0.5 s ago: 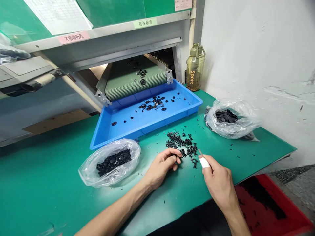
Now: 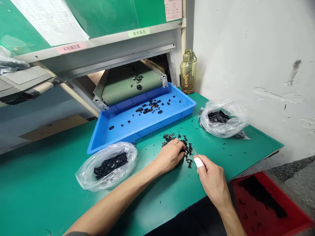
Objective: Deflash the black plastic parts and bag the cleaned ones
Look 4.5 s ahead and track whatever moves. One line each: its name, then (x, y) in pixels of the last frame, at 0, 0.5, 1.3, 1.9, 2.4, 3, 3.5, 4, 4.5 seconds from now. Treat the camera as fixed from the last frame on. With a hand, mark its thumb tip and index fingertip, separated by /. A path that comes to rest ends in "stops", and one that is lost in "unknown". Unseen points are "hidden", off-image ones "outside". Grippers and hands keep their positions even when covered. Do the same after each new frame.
slim metal trimming knife: (195, 153) (194, 154) (188, 160) (185, 168) (182, 167) (183, 167) (182, 161) (192, 157) (197, 156)
small black plastic part: hidden hidden (182, 159) (178, 163) (176, 163) (177, 163) (176, 161) hidden hidden
left hand: (183, 152)/(186, 151) (180, 151)/(183, 151) (179, 158)/(181, 161) (180, 164)/(182, 162) (182, 166)/(182, 163) (181, 164)/(182, 163) (180, 163)/(183, 158) (154, 156)/(158, 160) (140, 157)/(147, 153)
right hand: (202, 163)/(193, 159) (201, 163)/(193, 159) (196, 168)/(187, 164) (192, 175)/(185, 166) (186, 176)/(183, 166) (191, 174)/(181, 170) (192, 165)/(186, 170) (197, 167)/(191, 163) (199, 164)/(193, 161)

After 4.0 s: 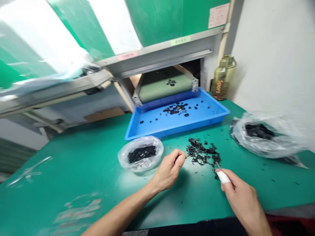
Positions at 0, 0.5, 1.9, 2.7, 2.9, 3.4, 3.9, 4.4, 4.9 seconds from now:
slim metal trimming knife: (219, 167) (225, 166) (206, 174) (202, 171) (202, 169) (208, 168) (226, 164) (220, 169) (209, 173)
small black plastic part: hidden hidden hidden hidden hidden hidden hidden (211, 159) (204, 167)
left hand: (182, 155)/(184, 160) (167, 152)/(174, 151) (202, 170)/(201, 164) (200, 165)/(199, 163) (201, 167)/(200, 162) (201, 166)/(202, 161) (213, 155)/(215, 157) (214, 160)/(211, 159) (209, 172)/(208, 167)
right hand: (223, 179)/(215, 172) (228, 176)/(219, 171) (214, 182)/(206, 174) (212, 181)/(202, 170) (210, 179)/(201, 169) (216, 176)/(207, 178) (232, 175)/(222, 172) (230, 177)/(218, 171) (219, 184)/(209, 172)

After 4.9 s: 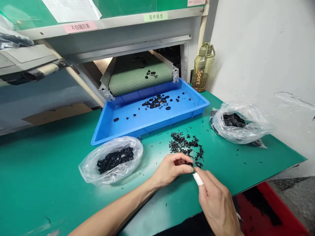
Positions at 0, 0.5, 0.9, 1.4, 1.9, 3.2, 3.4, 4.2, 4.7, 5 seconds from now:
slim metal trimming knife: (194, 170) (193, 169) (197, 160) (201, 159) (197, 162) (191, 159) (193, 159) (189, 159) (189, 162) (196, 155)
small black plastic part: hidden hidden hidden hidden (186, 151) (188, 159) (179, 150) (186, 155) (184, 159) hidden
left hand: (195, 170)/(193, 164) (193, 168)/(193, 167) (187, 159)/(188, 157) (186, 144)/(190, 143) (187, 149)/(185, 151) (186, 159)/(190, 161) (180, 148)/(181, 150) (187, 155)/(188, 153) (185, 160)/(189, 159) (178, 151)/(184, 150)
right hand: (204, 179)/(194, 168) (202, 179)/(191, 173) (204, 167)/(196, 170) (206, 169)/(198, 168) (204, 168)/(196, 168) (193, 166)/(189, 173) (196, 166)/(192, 169) (194, 167)/(190, 158) (198, 169)/(189, 172) (205, 165)/(195, 161)

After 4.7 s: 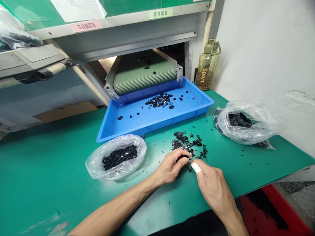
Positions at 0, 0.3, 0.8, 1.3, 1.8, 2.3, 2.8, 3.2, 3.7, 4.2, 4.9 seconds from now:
slim metal trimming knife: (191, 161) (199, 154) (198, 148) (206, 152) (210, 152) (205, 163) (189, 163) (188, 161) (189, 162) (207, 154) (196, 163)
left hand: (188, 158)/(192, 158) (181, 150)/(187, 149) (154, 152)/(155, 154) (125, 145)/(133, 143) (194, 134)/(196, 136) (183, 150)/(182, 153) (184, 154)/(186, 156) (186, 156)/(185, 158) (187, 158)/(184, 158) (190, 139)/(194, 138) (191, 151)/(190, 150)
right hand: (201, 168)/(192, 170) (209, 165)/(197, 160) (204, 156)/(200, 152) (210, 162)/(206, 154) (218, 162)/(212, 154) (215, 172)/(206, 160) (195, 172)/(190, 164) (194, 171)/(190, 159) (197, 168)/(187, 168) (212, 162)/(207, 159) (209, 175)/(197, 164)

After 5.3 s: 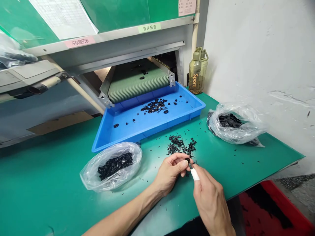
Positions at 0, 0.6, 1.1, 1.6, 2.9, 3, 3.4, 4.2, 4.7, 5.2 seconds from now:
slim metal trimming knife: (190, 165) (190, 164) (202, 158) (205, 159) (201, 160) (200, 160) (190, 168) (190, 168) (191, 167) (189, 166)
small black plastic part: hidden hidden hidden hidden (180, 150) (182, 155) (185, 159) stops
left hand: (189, 162)/(189, 158) (188, 161)/(188, 159) (191, 139)/(188, 147) (191, 147)/(192, 150) (184, 150)/(184, 148) (183, 152)/(184, 153) (184, 159)/(185, 157) (184, 158)/(185, 158) (187, 162)/(188, 158) (188, 163)/(183, 162)
right hand: (198, 174)/(191, 164) (197, 171)/(190, 177) (208, 166)/(201, 163) (209, 165)/(202, 165) (207, 168)/(199, 164) (208, 171)/(199, 164) (200, 177)/(191, 168) (199, 178)/(191, 169) (199, 177)/(191, 168) (195, 176)/(190, 166)

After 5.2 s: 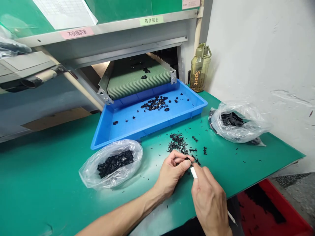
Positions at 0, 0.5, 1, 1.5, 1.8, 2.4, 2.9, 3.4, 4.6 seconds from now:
slim metal trimming knife: (191, 164) (191, 160) (200, 158) (200, 157) (200, 158) (191, 166) (187, 165) stops
left hand: (190, 161)/(185, 160) (184, 154)/(185, 155) (138, 151)/(138, 155) (167, 144)/(172, 141) (171, 137)/(174, 136) (181, 156)/(182, 156) (186, 163)/(186, 160) (188, 168)/(187, 162) (184, 162)/(188, 159)
right hand: (198, 174)/(191, 164) (199, 168)/(192, 171) (204, 168)/(199, 164) (205, 166)/(199, 161) (206, 166)/(199, 161) (199, 172)/(191, 163) (194, 174)/(189, 164) (194, 177)/(189, 164) (197, 169)/(188, 168)

